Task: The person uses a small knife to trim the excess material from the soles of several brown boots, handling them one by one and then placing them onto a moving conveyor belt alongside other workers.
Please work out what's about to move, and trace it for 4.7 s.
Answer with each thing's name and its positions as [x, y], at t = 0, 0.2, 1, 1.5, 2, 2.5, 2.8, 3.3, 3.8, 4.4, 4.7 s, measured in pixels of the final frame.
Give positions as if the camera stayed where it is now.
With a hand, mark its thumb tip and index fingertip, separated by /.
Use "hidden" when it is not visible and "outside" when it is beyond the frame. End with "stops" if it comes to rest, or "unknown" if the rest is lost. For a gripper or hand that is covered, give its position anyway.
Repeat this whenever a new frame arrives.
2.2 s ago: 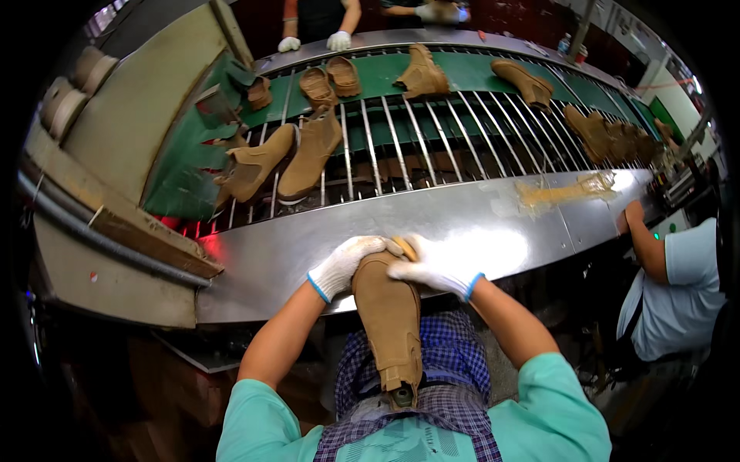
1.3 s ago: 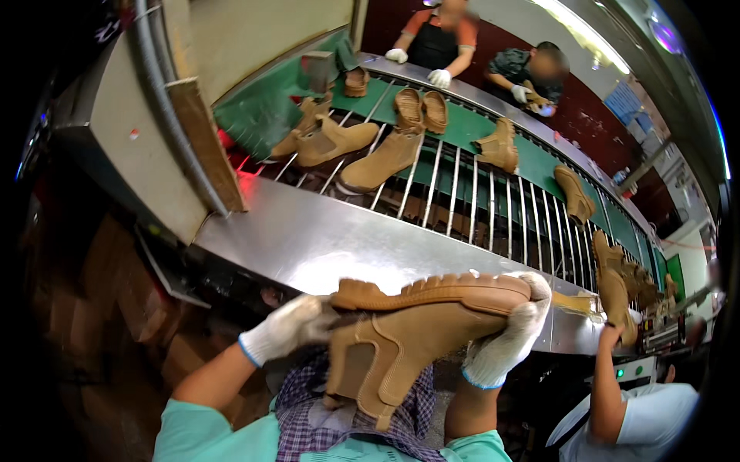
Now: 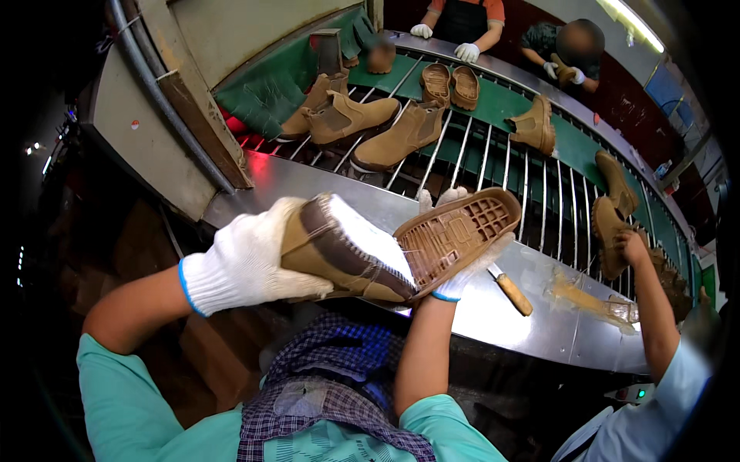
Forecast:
brown boot with sole: [376, 248] [405, 227] [431, 257] [472, 257] [481, 262] [425, 356] [406, 356] [384, 359] [384, 353] [380, 350] [375, 351]
left hand: [319, 291]/[303, 202] [365, 270]/[350, 194] [376, 312]/[382, 222] [433, 302]/[427, 233] [444, 298]/[459, 227] [382, 401]/[415, 387] [368, 427]/[390, 421] [332, 426]/[350, 425] [319, 425]/[343, 425] [320, 423]/[343, 423] [314, 416]/[337, 419]
right hand: [513, 240]/[487, 199] [456, 250]/[444, 167] [539, 274]/[524, 218] [505, 291]/[509, 226] [506, 263]/[510, 231] [440, 426]/[475, 418] [414, 433]/[441, 433] [389, 410]/[419, 399] [384, 397]/[417, 378] [408, 335]/[436, 318] [398, 306]/[420, 282]

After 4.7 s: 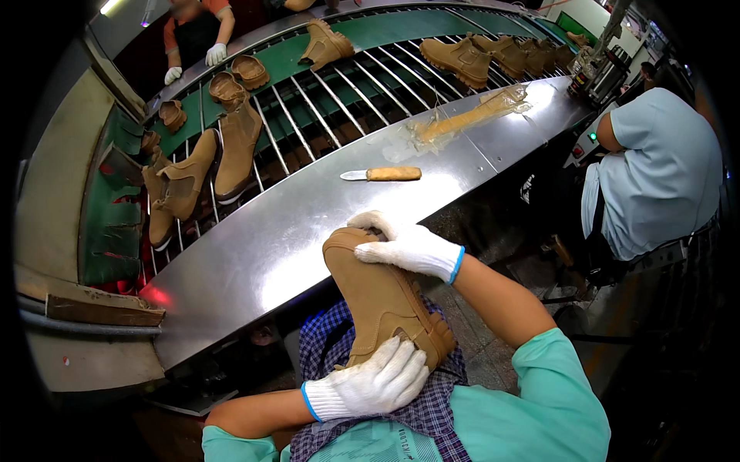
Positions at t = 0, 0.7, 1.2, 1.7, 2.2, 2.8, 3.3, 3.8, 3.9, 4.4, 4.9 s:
brown boot with sole: [382, 298] [378, 299] [367, 292] [236, 268] [228, 274] [231, 261] [232, 250] [234, 261] [235, 260] [230, 269] [232, 267]
small wooden-handled knife: [383, 174] [383, 174] [370, 176] [388, 149] [290, 240] [268, 255] [251, 266] [251, 249] [260, 251] [250, 245] [247, 253]
left hand: [407, 386]/[422, 368] [407, 384]/[419, 370] [387, 379]/[398, 364] [234, 316]/[228, 327] [244, 301]/[191, 275] [237, 294]/[195, 276] [240, 304]/[205, 268] [234, 305]/[208, 273] [234, 304]/[211, 272] [220, 248]/[200, 217] [243, 261]/[214, 214]
right hand: [358, 253]/[353, 224] [378, 261]/[374, 243] [355, 197]/[360, 193] [380, 164]/[378, 148] [265, 265]/[264, 244] [250, 330]/[236, 304] [239, 279]/[252, 263] [236, 254]/[250, 254] [253, 265]/[270, 253] [252, 257]/[260, 236] [246, 262]/[263, 248]

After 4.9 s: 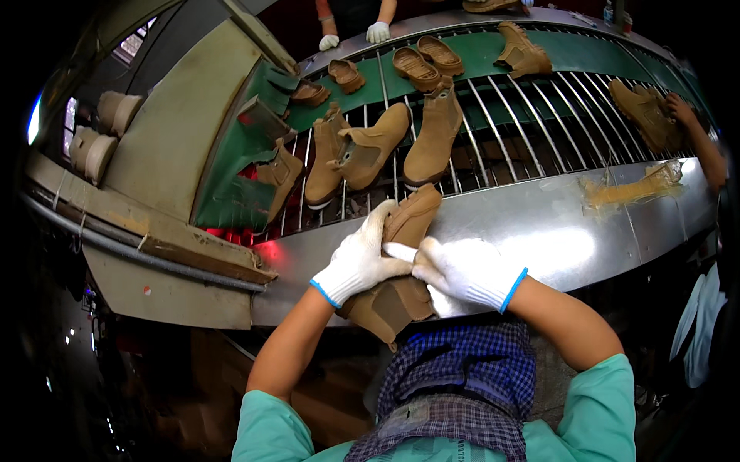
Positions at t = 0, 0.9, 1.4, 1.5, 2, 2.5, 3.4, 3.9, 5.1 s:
brown boot with sole: [395, 268] [391, 268] [389, 276] [386, 278] [378, 258] [411, 248] [414, 245] [412, 241] [414, 196]
small wooden-handled knife: [412, 255] [414, 231] [416, 234] [409, 240] [449, 260] [369, 300] [412, 255] [487, 249] hidden
left hand: [412, 267]/[388, 204] [415, 228]/[392, 192] [411, 238]/[397, 199] [410, 238]/[395, 197] [329, 290]/[288, 256] [346, 317]/[305, 292] [337, 279]/[319, 255] [307, 268]/[295, 262] [359, 200]/[318, 167]
right hand: [418, 272]/[438, 261] [421, 241]/[413, 257] [422, 242]/[428, 257] [417, 252]/[424, 271] [455, 277]/[463, 256] [396, 312]/[400, 290] [432, 270]/[439, 257] [505, 253]/[511, 223] [401, 137]/[400, 119]

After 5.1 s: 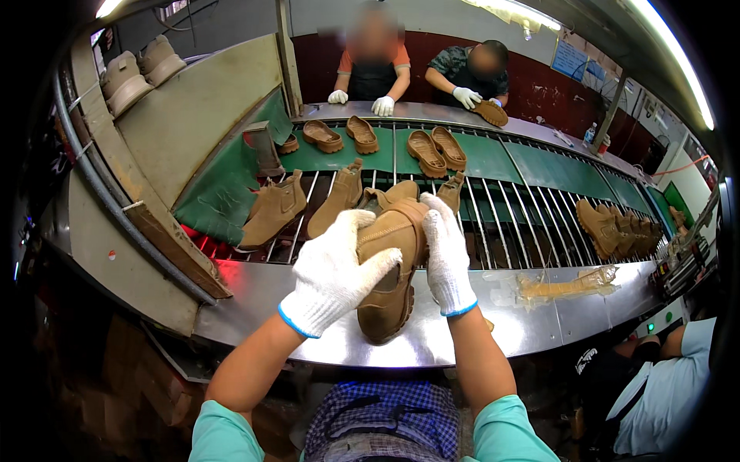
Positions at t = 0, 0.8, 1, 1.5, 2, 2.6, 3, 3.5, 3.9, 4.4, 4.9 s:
brown boot with sole: [391, 263] [428, 302] [440, 345] [407, 393] [411, 394] [509, 206] stops
brown rubber sole: [362, 134] [362, 134] [362, 134] [362, 134] [362, 134] [362, 134] [362, 134] [362, 161] [359, 154] [303, 105] [366, 137]
left hand: [395, 254]/[366, 215] [402, 338]/[385, 276] [418, 376]/[417, 325] outside/[411, 454] outside/[396, 458] [320, 332]/[309, 299] [340, 255]/[333, 245] [352, 261]/[349, 251] stops
right hand: [428, 214]/[425, 199] [427, 332]/[458, 271] [453, 373]/[489, 328] [450, 425]/[445, 395] [417, 417]/[406, 401] [586, 220]/[581, 225] [487, 154]/[496, 147] [324, 186]/[324, 165] [326, 171]/[322, 156] [292, 124]/[283, 113] [342, 165]/[337, 160]

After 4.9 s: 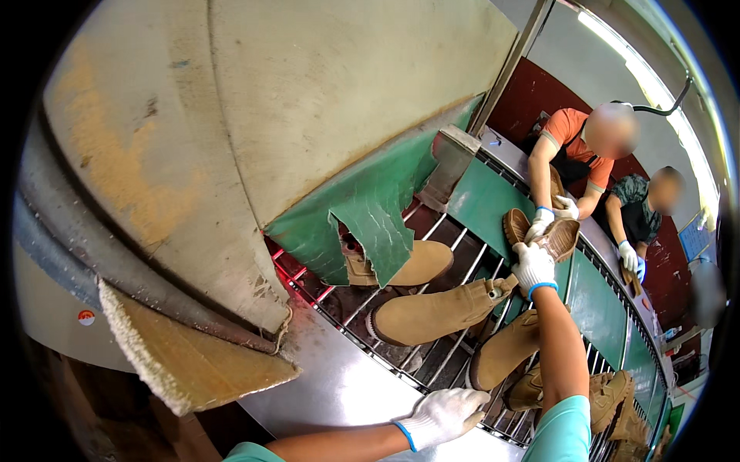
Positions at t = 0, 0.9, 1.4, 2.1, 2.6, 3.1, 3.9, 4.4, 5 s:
brown boot upper: [505, 350] [505, 350] [505, 350] [505, 350] [521, 332] [519, 341] [536, 336] outside outside
brown rubber sole: [557, 240] [573, 302] [460, 461] outside outside outside outside outside outside
brown rubber sole: [517, 228] [567, 315] outside [325, 407] [317, 406] stops
left hand: [481, 414]/[483, 398] [478, 399]/[479, 378] [429, 457]/[439, 414] [361, 456]/[371, 429] [510, 357]/[505, 311] [507, 320]/[492, 303] [518, 349]/[511, 344] outside outside/[465, 429]
right hand: [523, 260]/[520, 247] [575, 339]/[582, 334] outside outside outside outside outside outside outside

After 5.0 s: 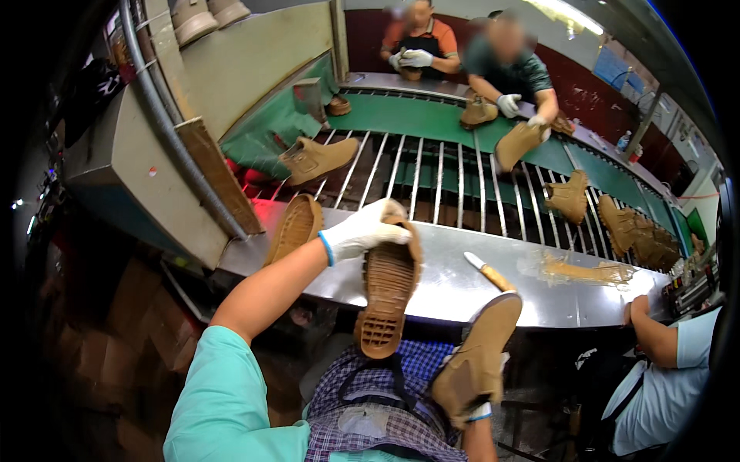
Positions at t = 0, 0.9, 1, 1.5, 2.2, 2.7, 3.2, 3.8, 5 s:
small wooden-handled knife: [490, 273] [490, 273] [490, 273] [490, 273] [490, 273] [490, 273] [490, 273] [490, 273] [416, 312]
brown boot upper: [478, 358] [448, 399] [447, 401] [438, 406] [435, 407] [441, 397] [439, 396] [418, 340] [377, 331]
brown rubber sole: [388, 283] [413, 352] [416, 357] [411, 349] [422, 350] [409, 358] [411, 359] [411, 275] [391, 279]
left hand: [410, 239]/[405, 218] [441, 310]/[452, 324] [442, 316]/[452, 332] [435, 313]/[452, 320] [448, 329]/[464, 328] [446, 333]/[459, 334] [447, 335]/[460, 339] [424, 247]/[447, 262] [393, 251]/[406, 276]
right hand: [511, 357]/[468, 344] [472, 387]/[440, 385] [472, 392]/[439, 388] [463, 399]/[432, 397] [459, 401]/[432, 401] [446, 401]/[431, 397] [446, 401]/[431, 398] [431, 344]/[422, 336] [413, 327]/[401, 336]

